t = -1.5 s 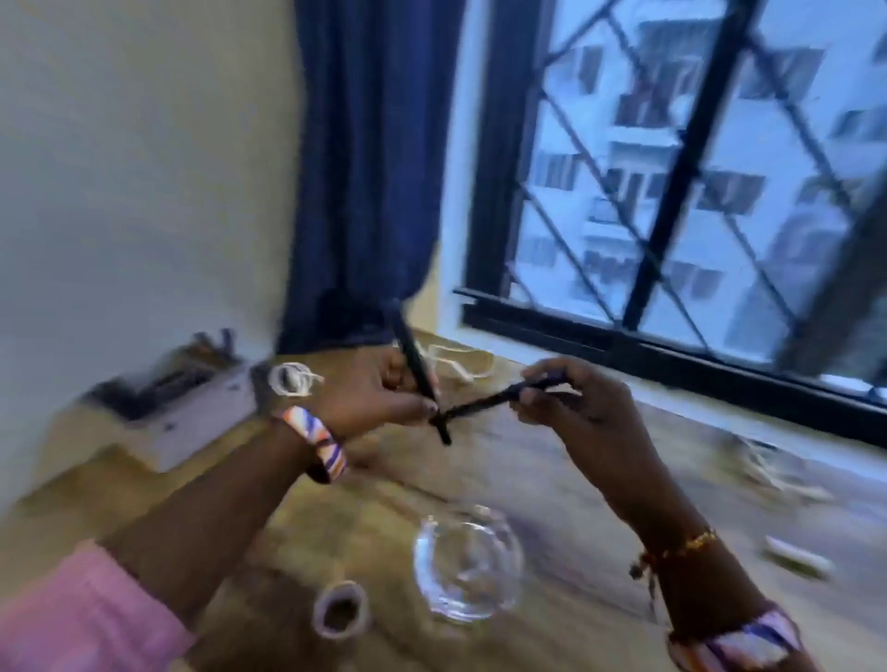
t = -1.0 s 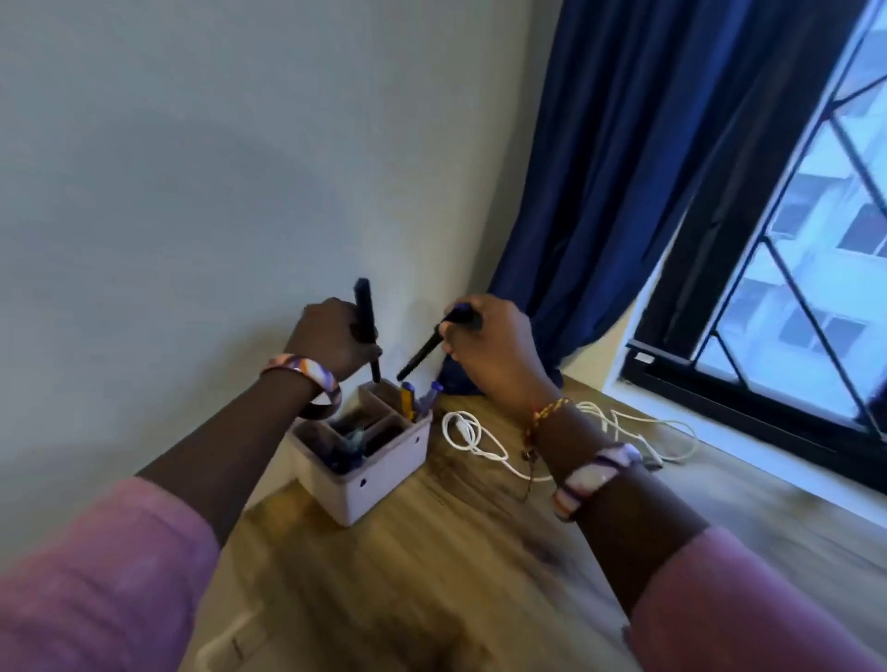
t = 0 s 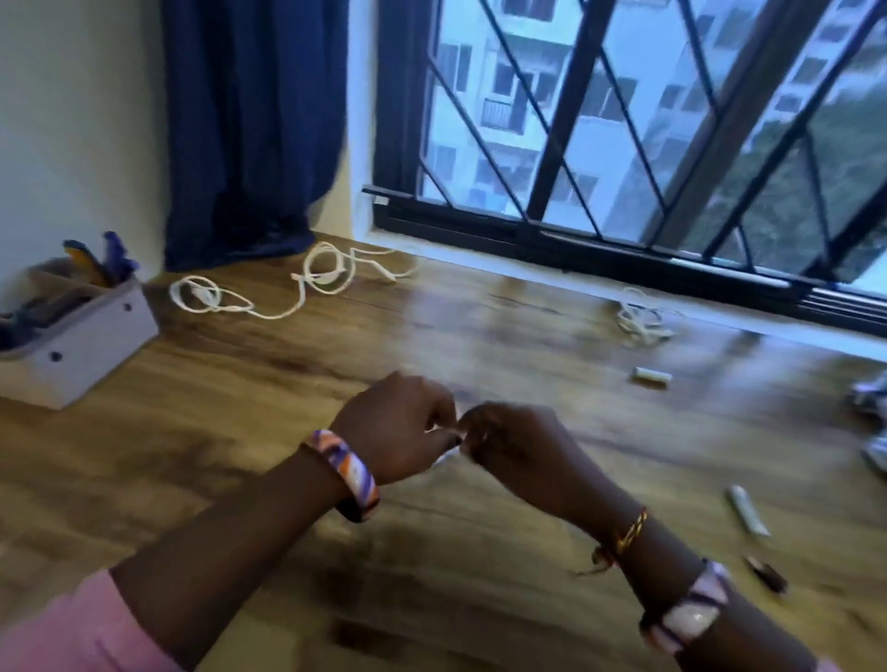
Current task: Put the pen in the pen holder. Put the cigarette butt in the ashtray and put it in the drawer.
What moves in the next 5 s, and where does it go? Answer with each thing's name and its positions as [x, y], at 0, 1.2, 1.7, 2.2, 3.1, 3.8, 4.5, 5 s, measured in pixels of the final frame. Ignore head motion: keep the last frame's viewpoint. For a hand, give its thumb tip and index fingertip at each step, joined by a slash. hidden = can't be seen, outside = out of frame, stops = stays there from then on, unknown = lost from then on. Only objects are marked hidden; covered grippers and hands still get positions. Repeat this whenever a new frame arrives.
wooden drawer: hidden outside outside [387, 653] outside outside outside outside
left hand: [466, 436]/[455, 430] [649, 626]/[628, 597] unknown
right hand: [471, 445]/[453, 439] outside/[645, 648] outside/[636, 622] outside/[654, 653] outside outside unknown

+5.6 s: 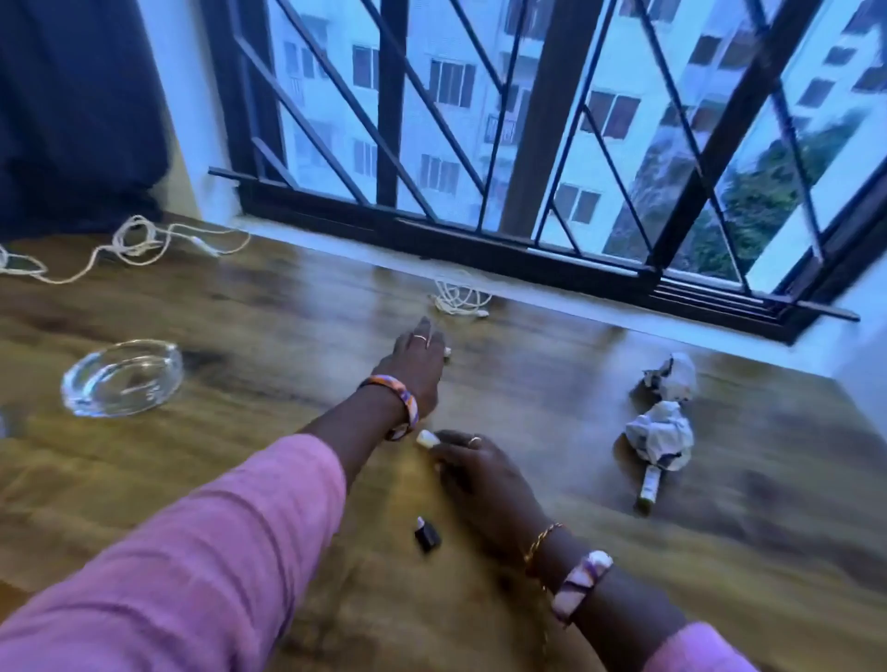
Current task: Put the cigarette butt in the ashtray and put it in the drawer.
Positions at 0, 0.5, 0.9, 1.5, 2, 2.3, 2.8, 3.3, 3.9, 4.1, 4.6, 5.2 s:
glass ashtray: [122, 377] [122, 377] [122, 377] [122, 377] [122, 377] [122, 377] [122, 377] [122, 377] [122, 377] [122, 377] [89, 466] outside
small white battery-like cylinder: [445, 352] [404, 381] [276, 337] [145, 387] [123, 395] [132, 394] [132, 394] [132, 394] [114, 417] [107, 426] [90, 448] outside
small white battery-like cylinder: [431, 441] [412, 427] [410, 426] [171, 346] [161, 404] [148, 412] [148, 412] [148, 412] [134, 434] [129, 442] [116, 463] outside
small white battery-like cylinder: [649, 486] [649, 486] [649, 486] [649, 486] [649, 486] [649, 486] [577, 478] [504, 470] [106, 401] [97, 414] [69, 484] outside
left hand: [427, 371]/[435, 326] [388, 376]/[410, 354] [269, 349]/[278, 347] [142, 397]/[140, 381] [123, 409]/[149, 414] [265, 431]/[277, 411] [543, 486]/[539, 452] [471, 484]/[463, 456] [20, 491]/[23, 479] [55, 448]/[55, 442] [50, 492]/[22, 517] outside
right hand: [446, 471]/[424, 455] [427, 446]/[408, 433] [422, 443]/[405, 440] [183, 361]/[183, 356] [157, 381]/[139, 382] [286, 442]/[278, 432] [574, 484]/[568, 471] [522, 490]/[500, 478] [122, 402]/[115, 406] [107, 415]/[109, 416] [154, 451]/[145, 459] outside

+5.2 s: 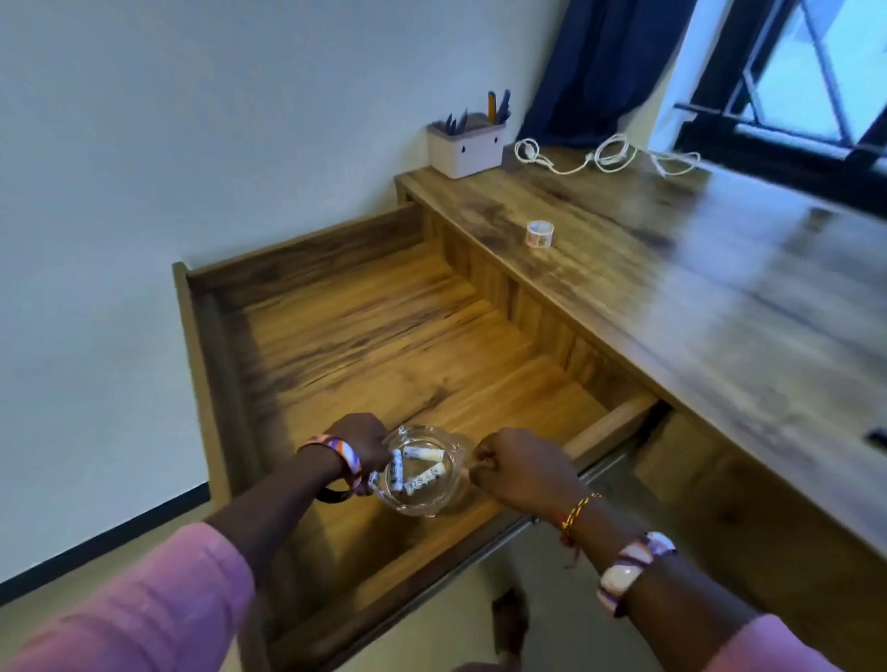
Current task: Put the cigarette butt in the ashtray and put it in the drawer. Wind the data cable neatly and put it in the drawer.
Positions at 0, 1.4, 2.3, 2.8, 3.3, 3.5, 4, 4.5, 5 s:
glass ashtray: [420, 470] hidden [354, 561] [354, 561] [354, 561] hidden hidden hidden hidden
small tape roll: [539, 234] [539, 234] [511, 420] [461, 476] [409, 535] hidden hidden hidden hidden
small black USB adapter: outside outside [607, 458] [468, 465] hidden hidden hidden hidden hidden
left hand: [385, 450]/[377, 463] [560, 256]/[549, 210] [533, 440]/[522, 414] [433, 517]/[433, 507] [451, 494]/[465, 452] [605, 452]/[616, 419] outside outside outside
right hand: [465, 463]/[474, 458] [615, 331]/[603, 313] [827, 472]/[793, 458] [476, 457]/[469, 458] [496, 433]/[474, 433] [665, 443]/[628, 433] outside outside outside

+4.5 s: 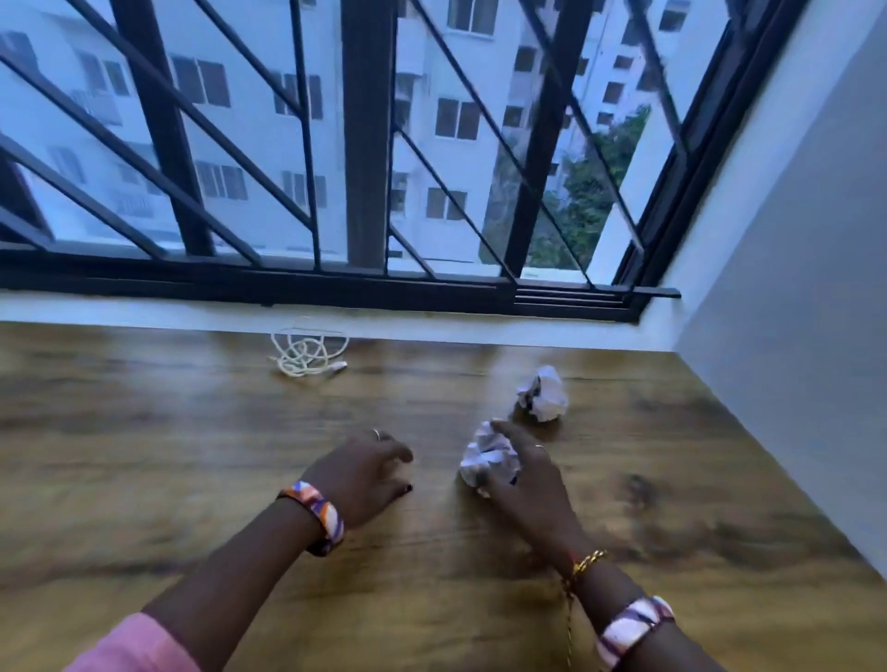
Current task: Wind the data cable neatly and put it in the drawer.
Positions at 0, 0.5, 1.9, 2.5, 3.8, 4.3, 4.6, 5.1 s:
larger crumpled paper ball: [489, 459] [401, 482] hidden [406, 452] stops
white data cable: [309, 355] [309, 355] hidden hidden hidden outside outside outside
left hand: [409, 481]/[412, 456] [306, 414]/[313, 379] unknown
right hand: [471, 470]/[480, 423] [418, 430]/[408, 420] unknown

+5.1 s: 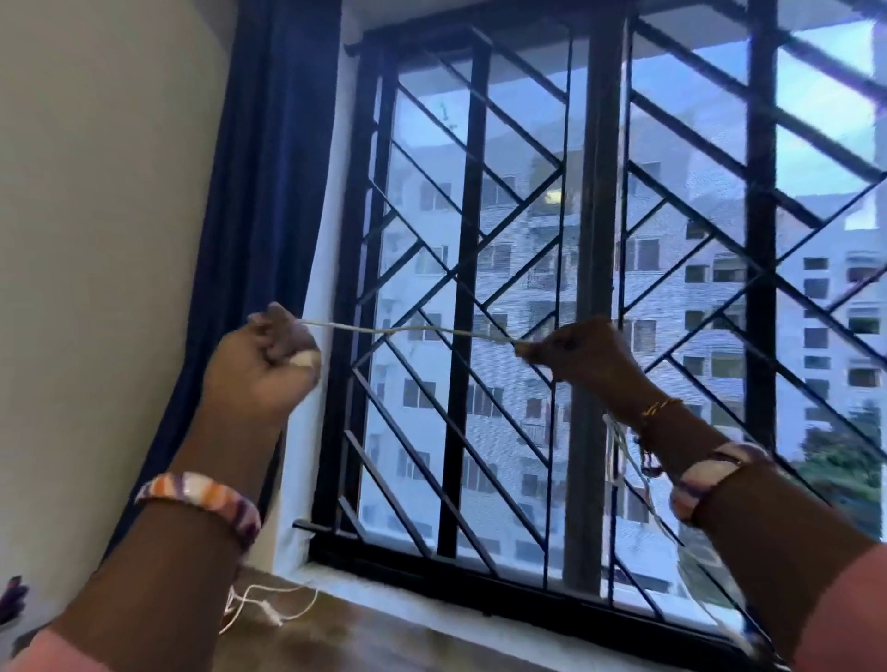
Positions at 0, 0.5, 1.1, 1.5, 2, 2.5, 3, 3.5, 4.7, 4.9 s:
white data cable: [423, 330] [384, 361] hidden hidden hidden outside [351, 407] [432, 382] hidden hidden
left hand: [299, 303]/[270, 310] [242, 316]/[239, 328] unknown
right hand: [514, 343]/[531, 364] [458, 352]/[487, 364] outside unknown

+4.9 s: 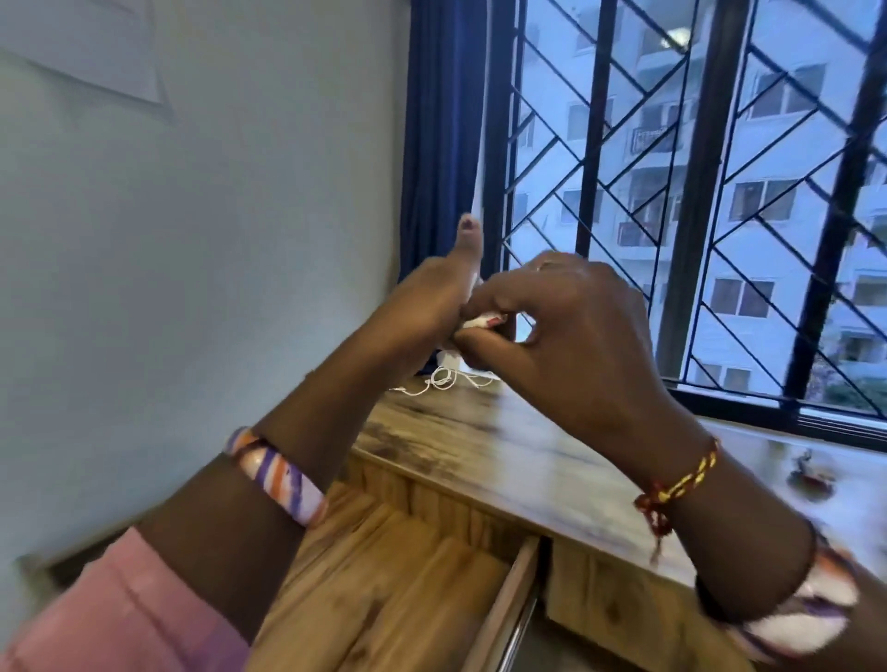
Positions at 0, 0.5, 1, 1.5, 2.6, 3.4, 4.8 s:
white data cable: [480, 323] [371, 417] [469, 344] [649, 295] [654, 307] [636, 306] [479, 411]
left hand: [475, 209]/[503, 314] [383, 355]/[416, 413] [486, 284]/[510, 332] [636, 276]/[634, 271] [648, 293]/[638, 293] [646, 280]/[635, 308] [481, 381]/[467, 378]
right hand: [445, 331]/[457, 321] [342, 450]/[346, 405] [489, 340]/[480, 317] [658, 233]/[655, 251] [645, 310]/[646, 306] [632, 307]/[634, 290] [471, 396]/[470, 399]

